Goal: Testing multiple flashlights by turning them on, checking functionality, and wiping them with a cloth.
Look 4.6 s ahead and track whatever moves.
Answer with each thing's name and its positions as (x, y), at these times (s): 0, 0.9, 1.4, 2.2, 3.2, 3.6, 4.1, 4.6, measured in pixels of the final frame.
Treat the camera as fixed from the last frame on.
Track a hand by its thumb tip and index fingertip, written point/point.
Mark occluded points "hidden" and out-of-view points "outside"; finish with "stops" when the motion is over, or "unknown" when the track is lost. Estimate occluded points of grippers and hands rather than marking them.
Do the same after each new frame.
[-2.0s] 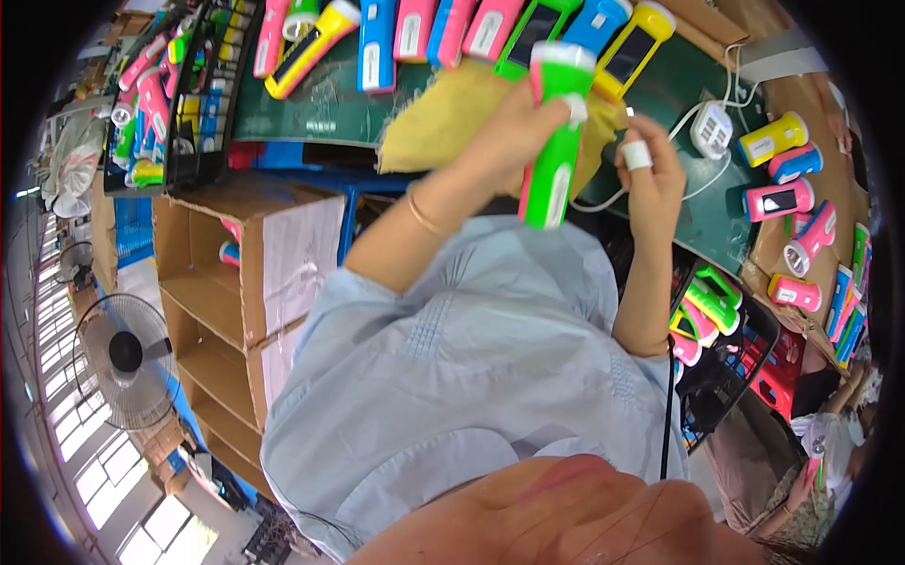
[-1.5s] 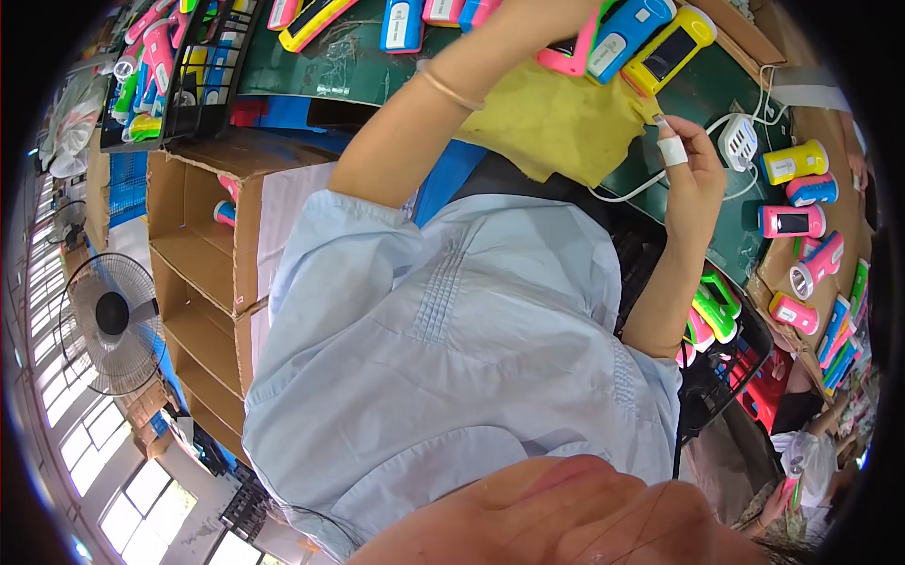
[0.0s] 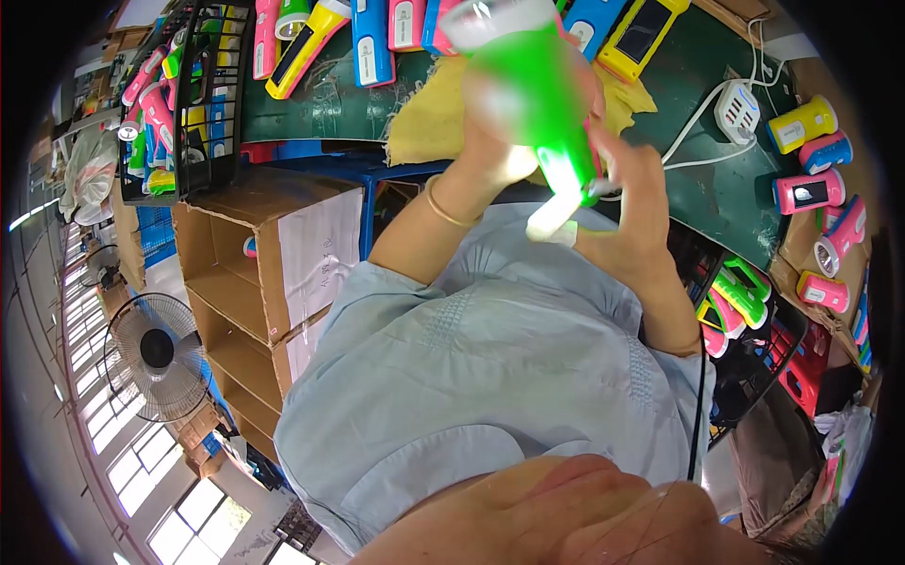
green and pink flashlight: (537, 96) (578, 99) (584, 105) (561, 84) (584, 68) (558, 78) (856, 239) (859, 217)
white charging cable: (682, 134) (687, 132) (696, 118) (667, 152) (698, 121) (690, 111) (692, 142) (692, 142)
left hand: (454, 82)/(573, 52) (602, 147)/(564, 66) (606, 143)/(578, 70) (605, 53)/(566, 23) outside (476, 1)/(568, 20) outside unknown
right hand: (549, 208)/(584, 141) (643, 160)/(638, 169) (623, 128)/(625, 136) (698, 167)/(685, 133) (595, 114)/(632, 83) (573, 104)/(565, 75) (855, 240)/(848, 239) unknown

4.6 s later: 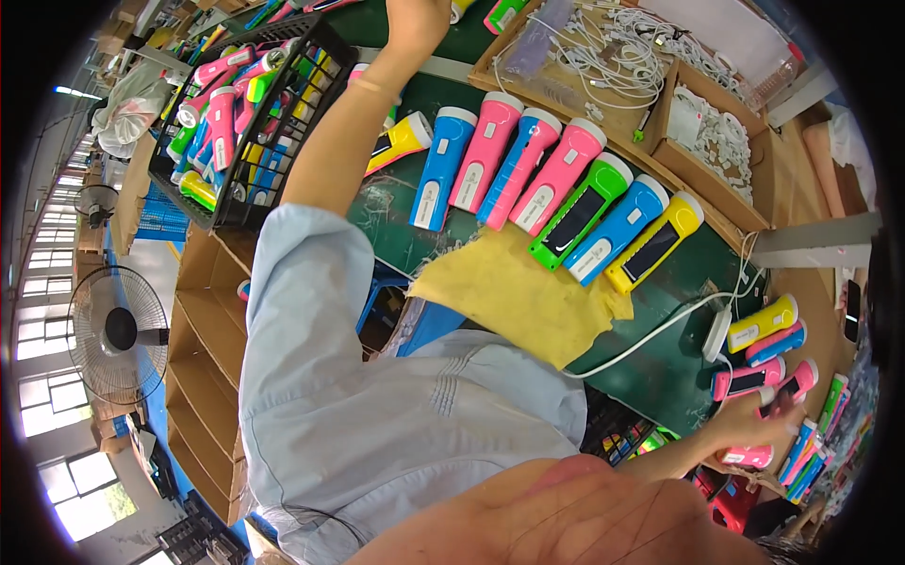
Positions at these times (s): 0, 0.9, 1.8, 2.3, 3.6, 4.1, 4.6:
green and pink flashlight: (789, 393) (753, 409) stops
green and pink flashlight: hidden (575, 325) (567, 241) (586, 289) (564, 365) (573, 332) (589, 308)
white charging cable: (655, 332) (659, 319) (604, 358) (585, 371) (647, 340) stops
left hand: outside (601, 298)/(605, 288) (608, 188)/(566, 116) (623, 243)/(630, 247) (554, 380)/(582, 330) (579, 355)/(592, 290) (599, 311)/(593, 241)
right hand: (775, 388)/(796, 396) (610, 346)/(612, 327) (623, 329)/(628, 309) (614, 301)/(618, 291) (609, 372)/(606, 364) (598, 348)/(599, 343) (608, 355)/(610, 349)

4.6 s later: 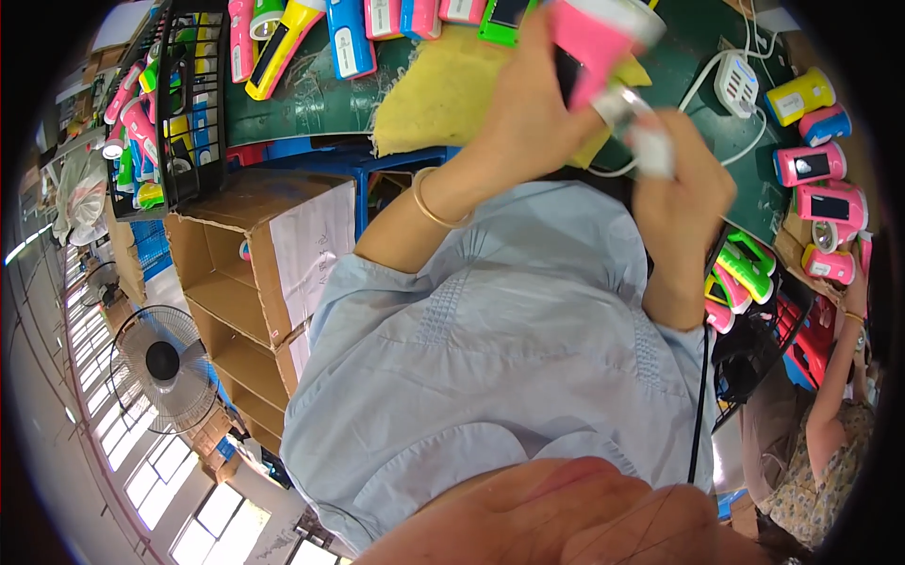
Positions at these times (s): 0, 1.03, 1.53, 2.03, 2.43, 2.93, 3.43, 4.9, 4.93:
green and pink flashlight: (587, 64) (738, 92) (855, 191) stops
green and pink flashlight: hidden hidden hidden (751, 251) (575, 81) (600, 72) (523, 6) (602, 194) (609, 177)
white charging cable: (690, 93) (677, 125) (677, 125) (679, 114) (694, 89) (688, 98) (644, 153) (683, 103) (684, 103)
left hand: (606, 72)/outside outside outside (613, 145)/(629, 142) (595, 46)/(602, 46) (616, 17)/(635, 30) outside (602, 209)/(629, 133) (600, 199)/(620, 119)
right hand: (643, 121)/(642, 115) (726, 123)/(715, 104) unknown

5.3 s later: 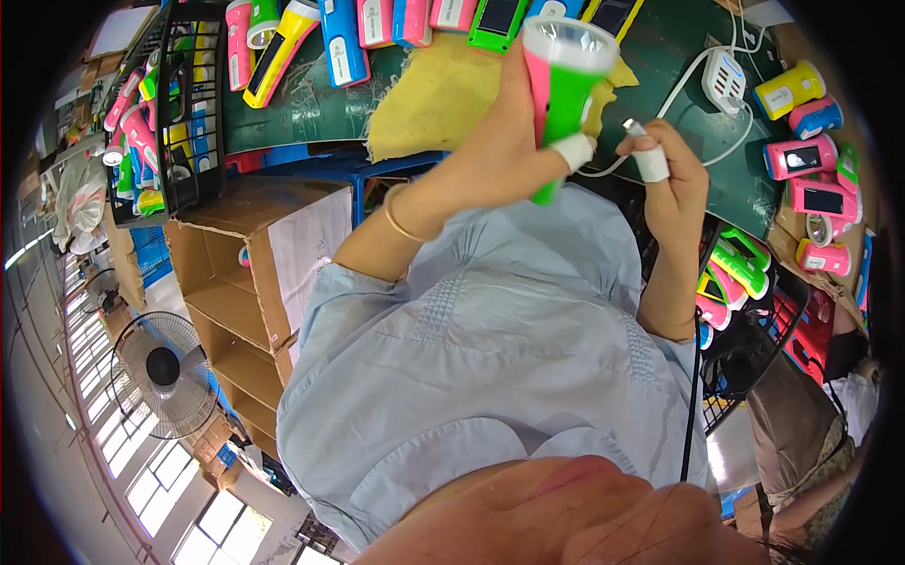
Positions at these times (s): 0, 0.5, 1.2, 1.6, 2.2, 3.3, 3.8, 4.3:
green and pink flashlight: (560, 102) (563, 83) (529, 63) (550, 53) (569, 80) (828, 113) (819, 149) (819, 149)
blue and yellow flashlight: hidden hidden hidden hidden hidden hidden (777, 223) (574, 104)
white charging cable: (673, 96) (680, 87) (656, 130) (673, 98) (670, 99) (670, 129) (670, 129) (682, 87)
left hand: (588, 141)/(561, 50) (596, 117)/(555, 41) (549, 12)/outside (529, 20)/(558, 9) outside/(594, 30) unknown
right hand: (635, 140)/(625, 145) (602, 105)/(612, 111) (703, 140)/(690, 101) (561, 123)/(593, 89) (593, 105)/(560, 108) unknown

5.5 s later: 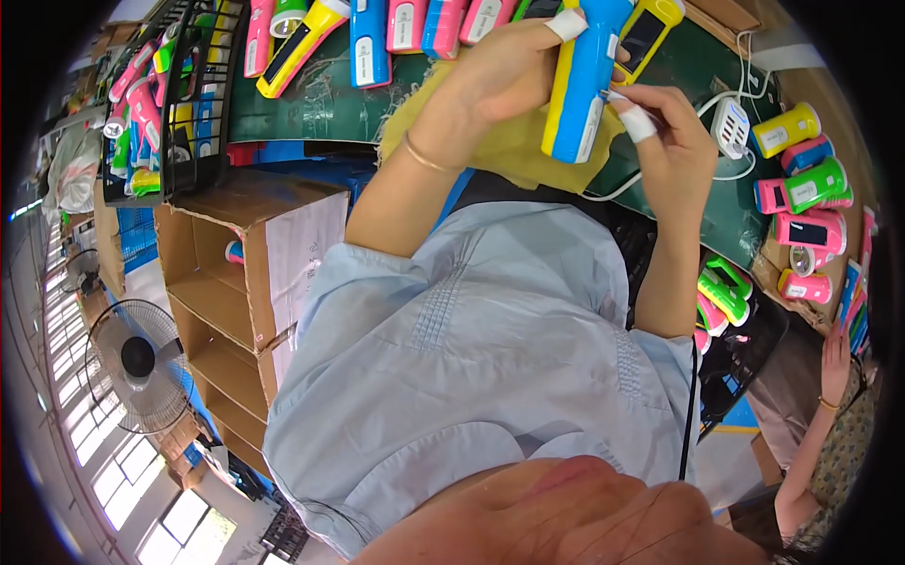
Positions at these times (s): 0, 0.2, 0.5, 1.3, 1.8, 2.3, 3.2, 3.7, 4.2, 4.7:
blue and yellow flashlight: (584, 78) (572, 97) (564, 80) (576, 133) (590, 162) (588, 168) (575, 111) (586, 96) (583, 104) (579, 111)
white charging cable: (626, 185) (624, 187) (677, 139) (647, 164) (635, 181) (634, 179) (694, 122) (692, 122) (683, 128) (682, 134)
left hand: (576, 7)/(611, 39) (575, 21)/(598, 53) outside/(608, 26) (609, 167)/(582, 78) (611, 197)/(594, 125) (615, 205)/(605, 153) (618, 138)/(577, 73) (621, 115)/(577, 47) (606, 71)/(599, 51) (527, 3)/(606, 46)
right hand: (625, 106)/(624, 92) (611, 141)/(611, 131) (576, 220)/(561, 193) (680, 152)/(660, 121) (626, 95)/(615, 93) (627, 109)/(610, 103) (621, 123)/(623, 128) (642, 132)/(648, 129) (604, 145)/(608, 107) (592, 136)/(577, 116)

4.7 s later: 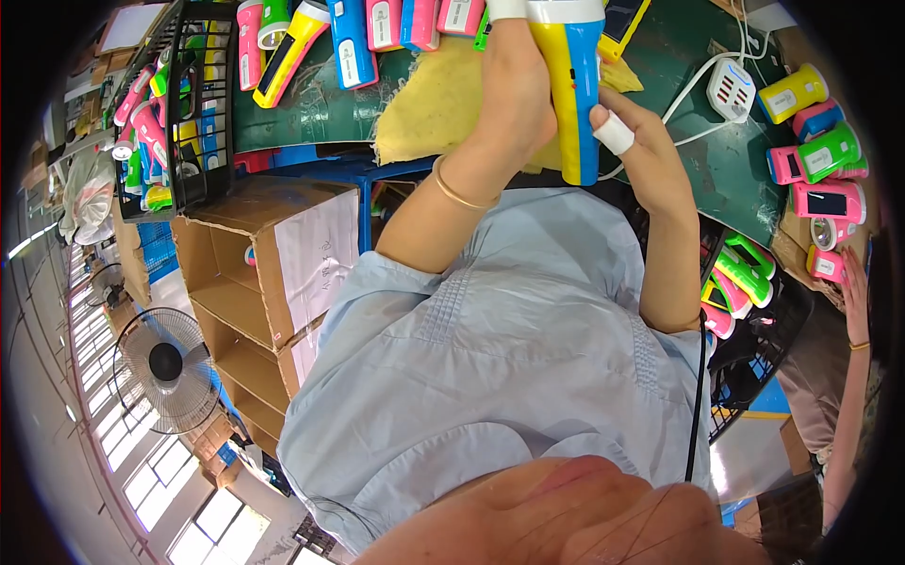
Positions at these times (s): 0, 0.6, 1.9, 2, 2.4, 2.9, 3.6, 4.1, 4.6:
green and pink flashlight: hidden hidden (679, 57) (766, 194) (567, 91) (592, 80) (567, 41) (570, 62) (607, 119)
white charging cable: (679, 100) (687, 88) (623, 160) (668, 98) (680, 91) (683, 91) (634, 152) (679, 102) (695, 76)
left hand: outside/(581, 16) outside (618, 109)/(622, 122) (627, 163)/(630, 142) (591, 51)/(586, 43) (604, 27)/(619, 40) outside outside (609, 131)/(630, 85)
right hand: (580, 111)/(568, 93) (579, 101)/(588, 67) (668, 67)/(665, 45) (673, 118)/(686, 80) (622, 138)/(616, 116) (637, 137)/(626, 125) (648, 97)/(647, 83) (583, 183)/(580, 140) (568, 175)/(596, 109)

